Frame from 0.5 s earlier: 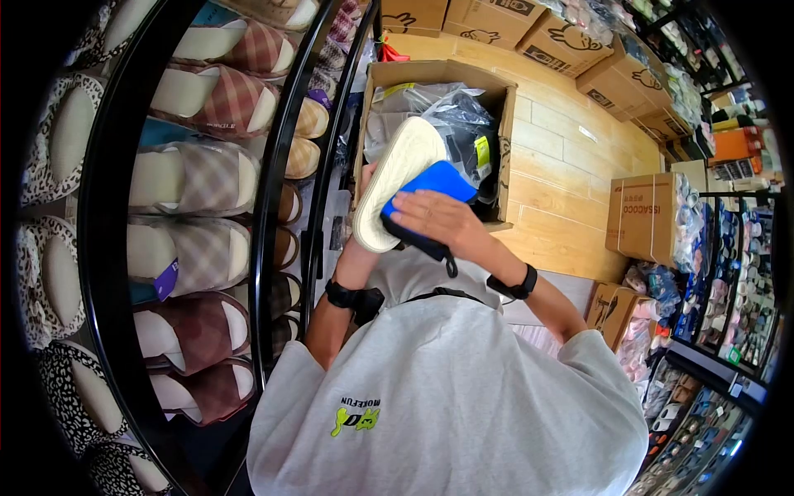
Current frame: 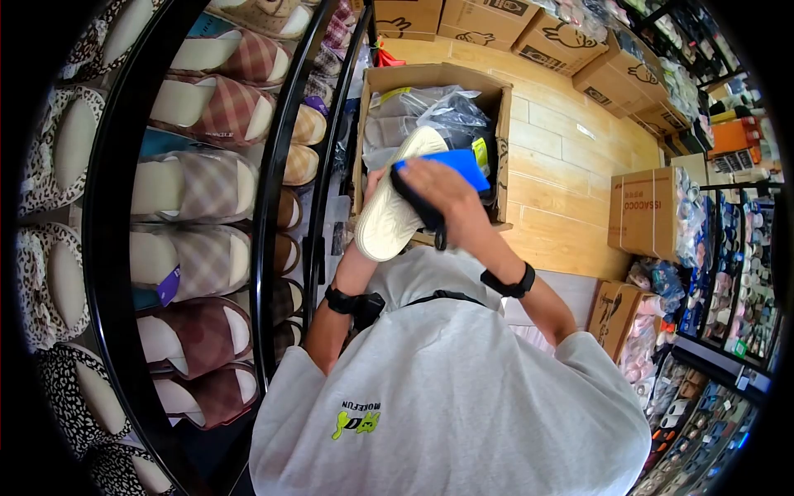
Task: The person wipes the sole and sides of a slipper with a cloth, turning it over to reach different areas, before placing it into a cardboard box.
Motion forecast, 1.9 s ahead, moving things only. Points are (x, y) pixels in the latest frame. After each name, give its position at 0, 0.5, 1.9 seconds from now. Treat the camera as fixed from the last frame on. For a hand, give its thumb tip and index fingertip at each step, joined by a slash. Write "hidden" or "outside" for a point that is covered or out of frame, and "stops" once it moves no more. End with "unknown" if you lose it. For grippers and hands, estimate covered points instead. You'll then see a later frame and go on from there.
cream slipper: (398, 196) (400, 203) (394, 148)
blue and black cleaning cloth: (439, 186) (475, 180) (465, 209)
left hand: (385, 171)/(405, 165) (400, 191)/(396, 167) (383, 173)/(396, 178)
right hand: (425, 200)/(405, 167) (461, 192)/(443, 156) (452, 205)/(455, 179)

